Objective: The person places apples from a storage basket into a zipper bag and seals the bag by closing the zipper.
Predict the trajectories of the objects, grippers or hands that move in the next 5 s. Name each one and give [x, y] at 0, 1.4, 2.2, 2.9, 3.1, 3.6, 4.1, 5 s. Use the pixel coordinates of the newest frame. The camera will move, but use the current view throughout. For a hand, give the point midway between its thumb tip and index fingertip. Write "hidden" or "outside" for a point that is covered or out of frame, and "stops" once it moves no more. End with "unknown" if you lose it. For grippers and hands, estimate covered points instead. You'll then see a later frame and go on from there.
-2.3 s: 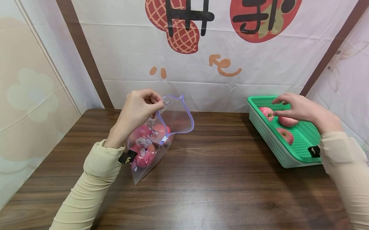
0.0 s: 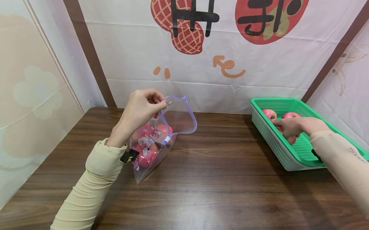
red apple: hidden [274, 111] [250, 97] [227, 93] [220, 93] [197, 99] [183, 110] [180, 140]
left hand: [157, 104] [157, 104] [158, 105] [160, 104] [161, 104] [162, 104] [161, 103] [164, 107]

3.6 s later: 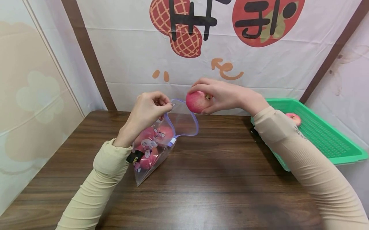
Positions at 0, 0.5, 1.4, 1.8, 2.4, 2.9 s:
red apple: [197, 102] [183, 112] [180, 142] stops
right hand: [188, 104] [174, 114] [205, 105] [225, 95] [249, 93] [261, 97]

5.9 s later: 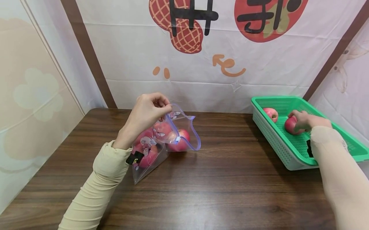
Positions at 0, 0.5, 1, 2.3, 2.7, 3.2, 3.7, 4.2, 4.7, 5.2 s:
red apple: hidden hidden hidden [288, 78] [283, 65] [261, 61] [229, 69] [205, 82] [191, 94] [186, 108]
left hand: [162, 108] [161, 108] [161, 107] [155, 95] [158, 97] [160, 100] stops

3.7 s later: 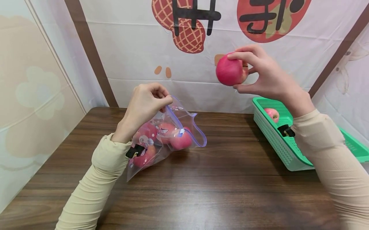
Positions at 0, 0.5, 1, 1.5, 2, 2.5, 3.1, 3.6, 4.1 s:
red apple: [231, 70] [207, 83] [193, 94] [187, 108] [181, 122] [170, 132] stops
right hand: [224, 76] [201, 89] [186, 101] [181, 113] [172, 123] [175, 125] [188, 112] [219, 95] [233, 95]

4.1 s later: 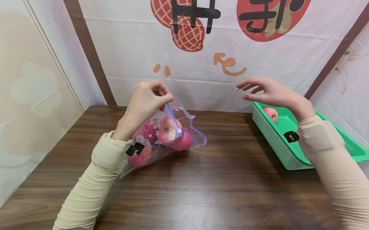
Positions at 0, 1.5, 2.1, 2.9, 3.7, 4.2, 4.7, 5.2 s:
red apple: [270, 114] [270, 114] [270, 114] [270, 113] [272, 113] [275, 107] [274, 95] [260, 87]
right hand: [233, 94] [256, 104] [257, 109] [261, 114] [262, 116] [264, 106] [262, 94] [248, 88]

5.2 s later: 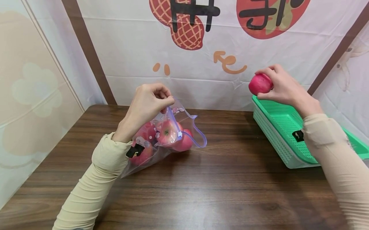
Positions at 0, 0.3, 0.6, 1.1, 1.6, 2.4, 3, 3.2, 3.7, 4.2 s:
red apple: [261, 85] [251, 83] [242, 87] [226, 92] [211, 100] [186, 119] [175, 126] stops
left hand: [163, 100] [163, 100] [163, 101] [163, 101] [164, 101] [170, 99] [166, 95] [166, 95] [169, 98] [172, 99]
right hand: [249, 86] [240, 86] [232, 90] [215, 96] [202, 104] [174, 120] [178, 121] [180, 125] [177, 134] [177, 133]

